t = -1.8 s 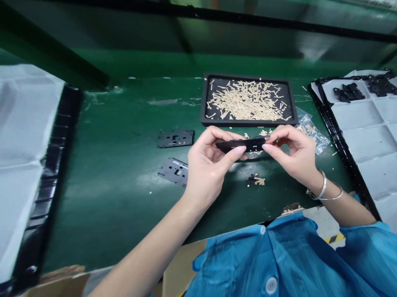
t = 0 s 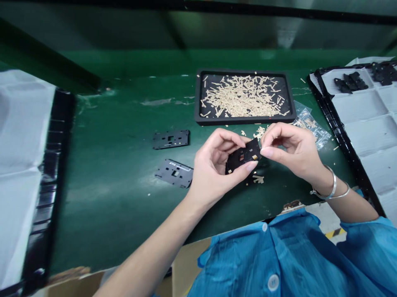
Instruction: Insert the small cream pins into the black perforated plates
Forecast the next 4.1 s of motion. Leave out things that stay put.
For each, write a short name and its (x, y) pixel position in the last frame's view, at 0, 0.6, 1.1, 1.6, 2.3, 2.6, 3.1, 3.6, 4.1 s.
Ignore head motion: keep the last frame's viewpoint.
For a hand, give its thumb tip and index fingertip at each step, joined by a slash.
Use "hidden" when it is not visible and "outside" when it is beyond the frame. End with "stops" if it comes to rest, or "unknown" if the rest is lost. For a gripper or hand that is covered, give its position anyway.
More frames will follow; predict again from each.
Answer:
black perforated plate: (244, 155) (242, 152) (244, 158) (247, 165) (246, 165) (247, 166) (253, 77) (289, 45) (289, 45)
left hand: (259, 162)/(240, 149) (241, 139)/(247, 138) (247, 135)/(259, 150) (256, 144)/(261, 153) (256, 143)/(264, 156) (260, 148)/(258, 160) (214, 129)/(207, 115) (236, 139)/(236, 129) (256, 158)/(255, 159)
right hand: (254, 155)/(265, 154) (258, 149)/(238, 144) (254, 144)/(251, 143) (253, 144)/(257, 148) (255, 143)/(256, 148) (253, 145)/(258, 148) (271, 78)/(276, 84) (269, 123)/(267, 124) (257, 168)/(258, 172)

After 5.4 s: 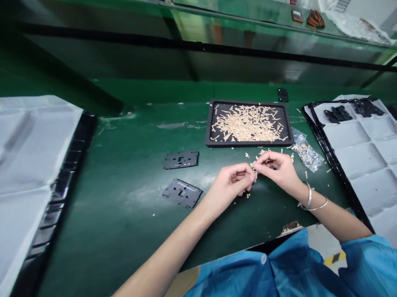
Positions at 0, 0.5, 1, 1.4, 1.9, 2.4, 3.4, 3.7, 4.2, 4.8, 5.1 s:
small black and gold adhesive piece: (254, 167) (254, 165) (253, 170) (250, 159) (255, 165) (253, 169) (251, 173) (254, 173) (250, 176) (252, 182) (255, 176)
left hand: (259, 176)/(251, 183) (259, 168)/(252, 174) (255, 171)/(252, 177) (253, 164)/(252, 169) (254, 168)/(254, 175) (255, 171)/(253, 179) (253, 175)/(249, 182) (258, 177)/(251, 183) (250, 180)/(244, 188) (253, 184)/(246, 190) (256, 184)/(250, 177)
right hand: (253, 167)/(255, 169) (257, 164)/(252, 168) (257, 169)/(252, 175) (266, 156)/(260, 155) (258, 167)/(258, 173) (256, 168)/(254, 172) (266, 157)/(263, 162) (256, 174)/(254, 180) (264, 162)/(261, 166) (256, 181)/(256, 190) (255, 176)/(259, 178)

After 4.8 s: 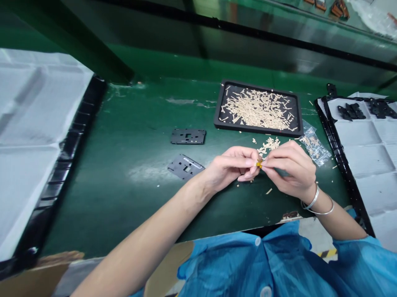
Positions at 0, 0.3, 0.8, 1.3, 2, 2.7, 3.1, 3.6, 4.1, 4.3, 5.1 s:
black perforated plate: (188, 136) (188, 136) (188, 136) (191, 135) (220, 129) (242, 148) (242, 149) stops
small black and gold adhesive piece: (259, 164) (262, 159) (266, 156) (263, 155) (266, 156) (258, 159) (258, 161) stops
left hand: (260, 165)/(252, 172) (264, 165)/(256, 160) (255, 156)/(246, 152) (193, 146)/(185, 136) (225, 133)/(211, 128) (248, 140)/(232, 140) (250, 142)/(230, 141) (251, 145)/(233, 143) (251, 144)/(233, 144) (253, 143)/(233, 144) (248, 144)/(234, 144)
right hand: (263, 164)/(263, 172) (262, 159)/(266, 161) (264, 157)/(268, 158) (261, 155)/(267, 156) (264, 160)/(270, 158) (260, 160)/(266, 162) (259, 160)/(265, 165) (258, 164)/(263, 167) (257, 164)/(261, 165) (256, 164)/(261, 166) (252, 166)/(260, 166)

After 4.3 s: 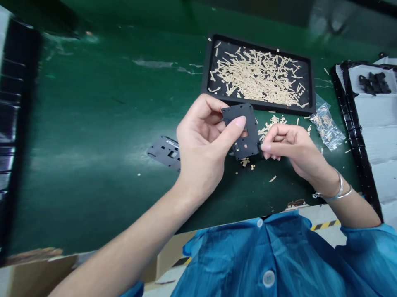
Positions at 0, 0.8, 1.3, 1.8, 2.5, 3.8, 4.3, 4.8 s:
black perforated plate: hidden hidden hidden hidden (240, 134) (246, 128) (248, 132) (243, 131)
left hand: (255, 120)/(228, 120) (249, 121)/(229, 121) (250, 122)/(227, 119) (251, 122)/(228, 121) (254, 123)/(228, 120) (250, 120)/(226, 115) (256, 119)/(227, 122) (249, 115)/(224, 120)
right hand: (259, 148)/(265, 150) (254, 150)/(264, 150) (256, 149)/(265, 149) (255, 149)/(265, 149) (256, 148)/(266, 149) (256, 143)/(265, 142) (265, 139)/(266, 145) (263, 137)/(266, 143)

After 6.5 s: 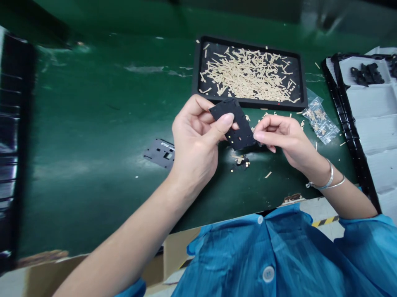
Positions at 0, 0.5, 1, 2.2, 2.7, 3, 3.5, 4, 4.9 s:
black perforated plate: (233, 125) (238, 123) (268, 113) (254, 129) (257, 124) (269, 143) (256, 150) (261, 137) (267, 91)
left hand: (242, 113)/(216, 118) (242, 114)/(221, 116) (248, 128)/(249, 122) (265, 149)/(257, 120) (259, 144)/(253, 112) (254, 139)/(271, 117) (257, 138)/(257, 135) (252, 119)/(257, 138) (241, 117)/(229, 93)
right hand: (248, 136)/(257, 139) (247, 150)/(258, 144) (263, 125)/(273, 127) (253, 134)/(263, 138) (259, 122)/(258, 118) (252, 135)/(254, 139) (247, 143)/(255, 155) (257, 128)/(268, 135) (279, 89)/(279, 93)

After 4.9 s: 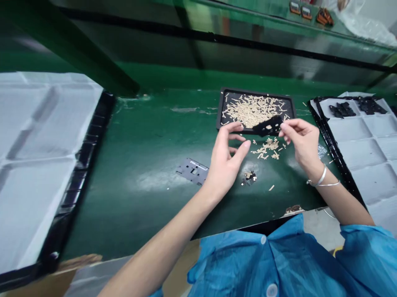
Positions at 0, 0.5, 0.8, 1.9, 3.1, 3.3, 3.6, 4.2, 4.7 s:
black perforated plate: (269, 126) (291, 86) stops
small black and gold adhesive piece: hidden hidden (247, 174) (259, 153) (264, 154) (263, 153) (261, 147) (264, 149) (261, 154)
left hand: (251, 142)/(242, 126) (241, 136)/(241, 130) (241, 137)/(244, 134) (263, 154)/(258, 159) (264, 156)/(262, 163) (265, 156)/(263, 162) (265, 150)/(264, 154) (266, 154)/(264, 160) (260, 157)/(262, 163)
right hand: (276, 123)/(276, 125) (277, 104)/(274, 99) (248, 174)/(253, 171) (259, 150)/(263, 159) (266, 153)/(263, 159) (267, 152)/(265, 157) (274, 142)/(269, 144) (267, 149)/(268, 155) (264, 153)/(262, 157)

